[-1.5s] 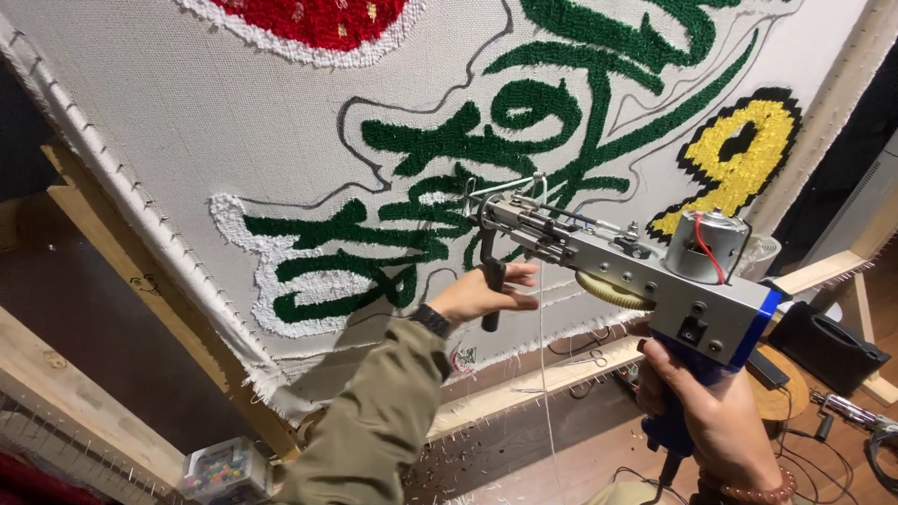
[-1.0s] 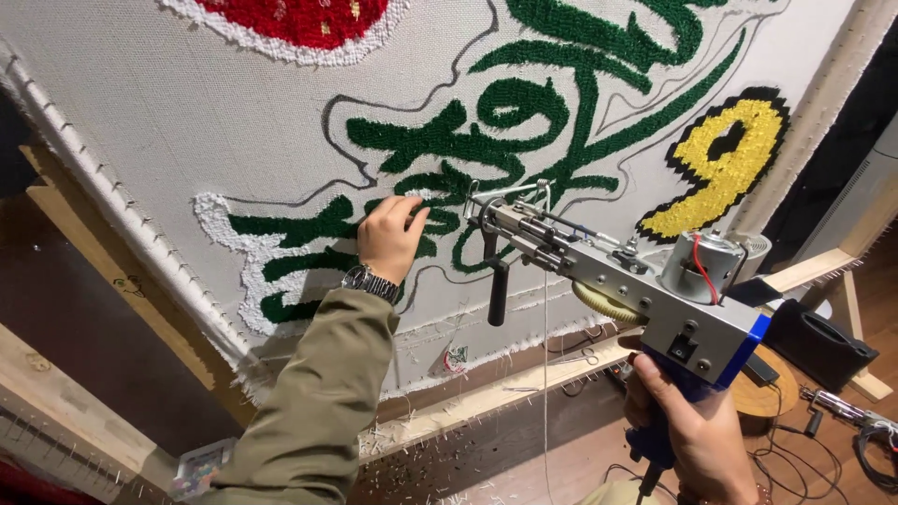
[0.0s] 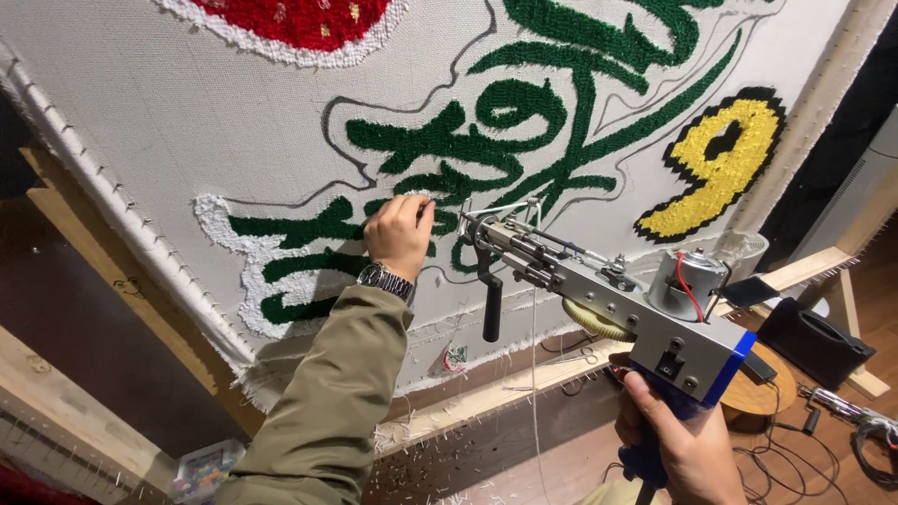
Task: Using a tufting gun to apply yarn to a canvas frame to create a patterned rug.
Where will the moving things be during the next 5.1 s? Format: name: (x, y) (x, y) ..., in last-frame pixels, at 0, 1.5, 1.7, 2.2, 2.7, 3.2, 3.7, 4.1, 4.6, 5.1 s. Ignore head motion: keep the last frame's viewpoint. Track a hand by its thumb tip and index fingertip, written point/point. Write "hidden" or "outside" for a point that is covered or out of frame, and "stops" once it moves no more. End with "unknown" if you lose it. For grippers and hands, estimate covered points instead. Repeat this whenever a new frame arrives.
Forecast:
silver and blue tufting gun: (645, 325) (638, 324) (635, 325) (638, 323) (628, 308) (632, 297) (611, 277) (598, 269) (558, 261) (555, 258)
left hand: (431, 203)/(426, 201) (445, 248)/(430, 274) (432, 219)/(423, 213) (445, 232)/(446, 233) (524, 288)/(491, 296) (526, 292)/(528, 297) (520, 277)/(522, 280) (516, 272)/(518, 269) (499, 253)/(502, 248) (496, 246)/(496, 248)
right hand: (629, 375)/(634, 388) (622, 372)/(629, 387) (617, 375)/(628, 386) (620, 372)/(631, 384) (617, 365)/(623, 379) (620, 352)/(635, 370) (596, 330)/(614, 352) (582, 325)/(597, 326) (541, 323)/(551, 299) (535, 314)/(536, 297)

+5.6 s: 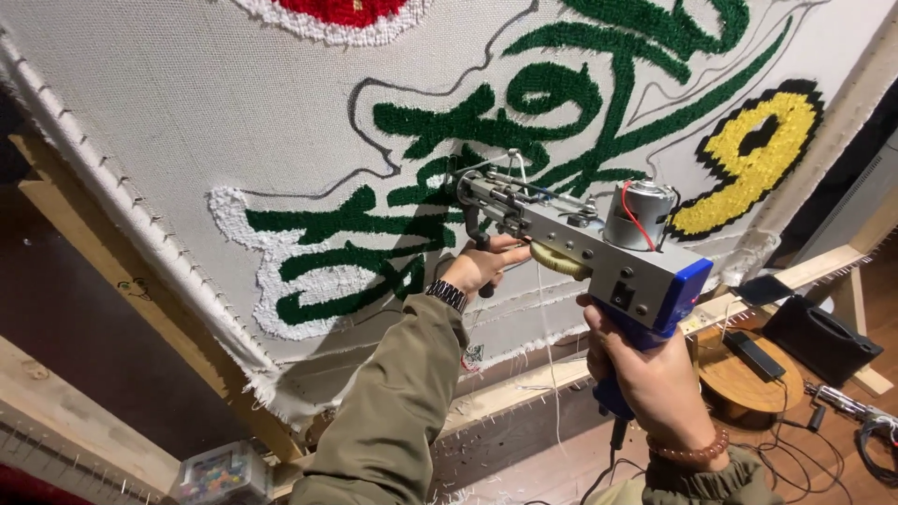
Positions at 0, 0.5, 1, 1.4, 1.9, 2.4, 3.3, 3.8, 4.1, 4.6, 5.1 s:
silver and blue tufting gun: (600, 261) (673, 289) (713, 296) (687, 290) (649, 280) (648, 280) (585, 259) (592, 258) (619, 273) (681, 291) (653, 285)
left hand: (532, 248)/(533, 244) (561, 276)/(566, 277) (582, 293)/(581, 297) (573, 288)/(577, 294) (555, 280)/(559, 286) (556, 283)/(555, 295) (525, 257)/(524, 260) (522, 250)/(522, 247) (543, 265)/(549, 258) (566, 283)/(571, 282) (556, 286)/(561, 286)
right hand: (590, 322)/(593, 321) (667, 355)/(674, 365) (705, 359)/(710, 367) (683, 356)/(688, 371) (648, 343)/(652, 353) (643, 341)/(646, 346) (577, 331)/(571, 308) (580, 323)/(572, 310) (609, 344)/(602, 333) (674, 351)/(675, 357) (651, 349)/(651, 349)

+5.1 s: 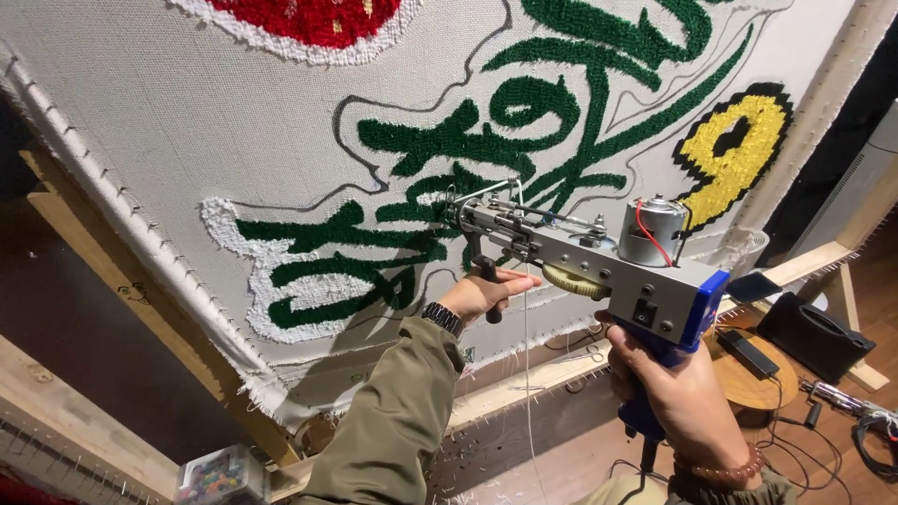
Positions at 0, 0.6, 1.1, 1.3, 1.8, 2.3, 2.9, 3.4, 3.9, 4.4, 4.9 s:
silver and blue tufting gun: (620, 278) (592, 262) (565, 256) (563, 254) (602, 267) (657, 284) (610, 274) (562, 266) (566, 260) (631, 285) (639, 292)
left hand: (533, 283)/(539, 283) (526, 268)/(527, 261) (507, 255)/(509, 253) (507, 251)/(505, 249) (527, 260)/(530, 261) (554, 281)/(560, 271) (530, 273)/(537, 276) (508, 259)/(509, 258) (508, 250)/(512, 251) (534, 273)/(542, 278) (543, 281)/(551, 279)
right hand: (613, 334)/(616, 336) (587, 323)/(576, 311) (563, 324)/(578, 302) (556, 318)/(558, 289) (594, 330)/(597, 318) (645, 340)/(658, 351) (602, 331)/(602, 326) (548, 331)/(551, 318) (552, 328)/(545, 311) (616, 341)/(632, 347) (626, 349)/(637, 357)

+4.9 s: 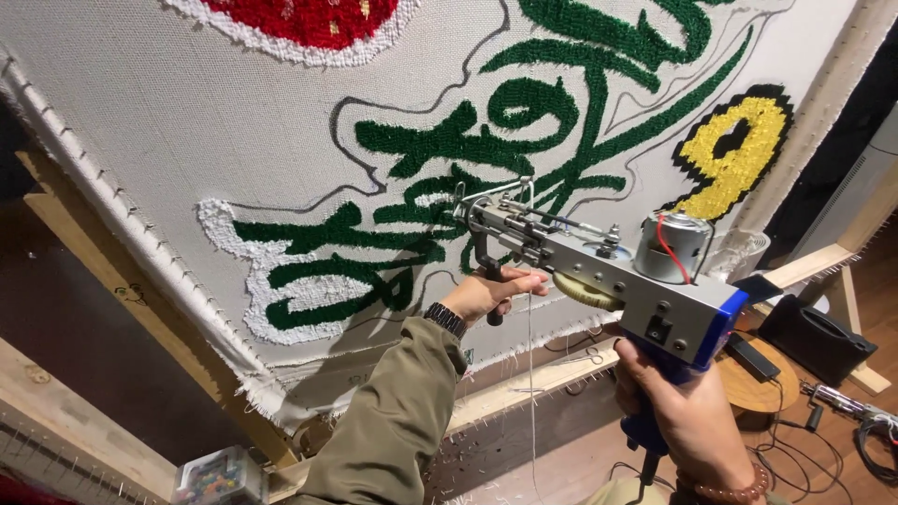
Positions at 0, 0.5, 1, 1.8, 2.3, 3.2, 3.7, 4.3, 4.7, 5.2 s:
silver and blue tufting gun: (634, 292) (612, 281) (579, 265) (585, 263) (651, 294) (615, 278) (569, 263) (578, 262) (624, 285) (640, 294)
left hand: (538, 281)/(547, 279) (533, 281)/(538, 286) (519, 264)/(521, 261) (519, 260)/(523, 254) (547, 277)/(553, 286) (531, 274)/(540, 274) (513, 258)/(513, 260) (516, 253)/(519, 251) (537, 272)/(543, 282) (546, 280)/(554, 280)
right hand: (620, 350)/(632, 357) (601, 335)/(604, 345) (573, 331)/(571, 329) (574, 331)/(577, 322) (635, 339)/(649, 361) (602, 329)/(611, 340) (559, 326)/(553, 313) (561, 319)/(560, 320) (610, 339)/(618, 347) (629, 352)/(637, 354)

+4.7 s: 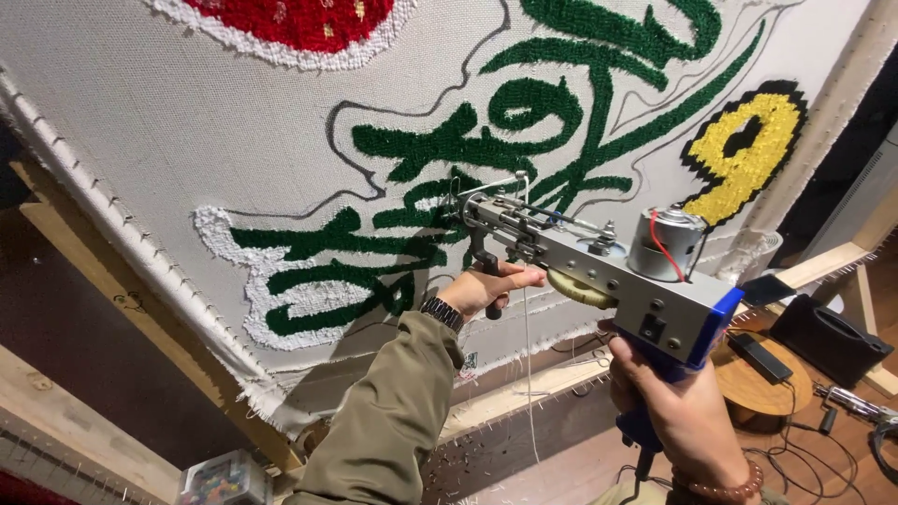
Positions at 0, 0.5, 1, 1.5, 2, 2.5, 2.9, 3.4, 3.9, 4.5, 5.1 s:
silver and blue tufting gun: (629, 289) (646, 298) (614, 284) (571, 270) (576, 268) (633, 291) (656, 305) (624, 285) (582, 265) (585, 265) (656, 296)
left hand: (539, 274)/(545, 284) (548, 283)/(557, 282) (536, 282)/(542, 279) (512, 259)/(513, 261) (514, 254)/(515, 255) (542, 278)/(549, 283) (555, 291)/(562, 285) (542, 284)/(550, 284) (527, 266)/(529, 264) (523, 258)/(525, 255) (559, 279)/(566, 281)
right hand: (613, 346)/(623, 355) (634, 361)/(642, 362) (602, 343)/(612, 357) (562, 338)/(567, 312) (565, 331)/(564, 304) (616, 355)/(629, 355) (637, 360)/(648, 368) (613, 342)/(624, 357) (575, 340)/(572, 314) (575, 336)/(570, 309) (638, 356)/(649, 363)

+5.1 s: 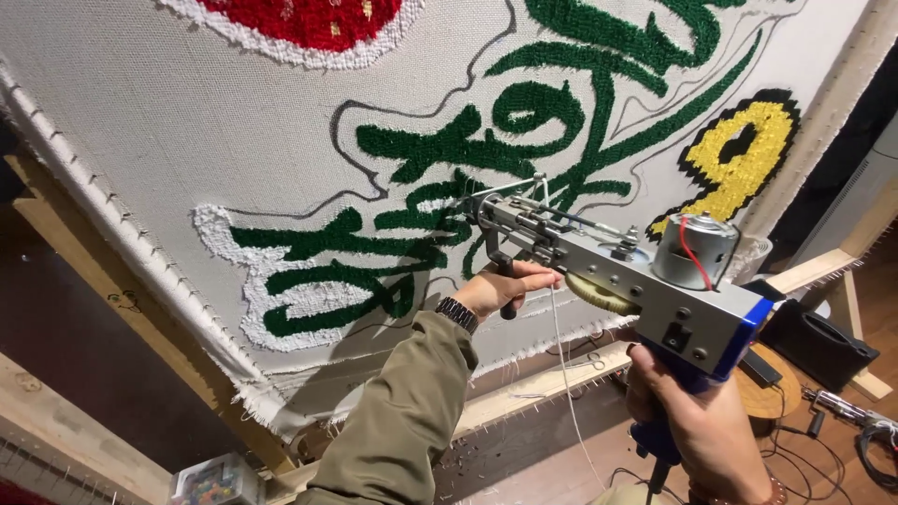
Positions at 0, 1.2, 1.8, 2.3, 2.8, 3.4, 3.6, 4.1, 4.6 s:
silver and blue tufting gun: (651, 295) (595, 267) (585, 265) (640, 287) (678, 296) (701, 304) (703, 306) (658, 287) (643, 276)
left hand: (555, 279)/(562, 281) (537, 270)/(540, 267) (527, 259)/(530, 255) (550, 278)/(557, 278) (565, 286)/(571, 285) (586, 292)/(579, 298) (581, 299)/(592, 285) (558, 284)/(566, 283) (555, 293)/(557, 292)
right hand: (634, 353)/(645, 361) (593, 341)/(583, 324) (581, 338)/(580, 312) (632, 352)/(634, 351) (665, 352)/(675, 367) (688, 363)/(700, 375) (694, 361)/(703, 377) (650, 347)/(660, 358) (636, 335)/(645, 350)

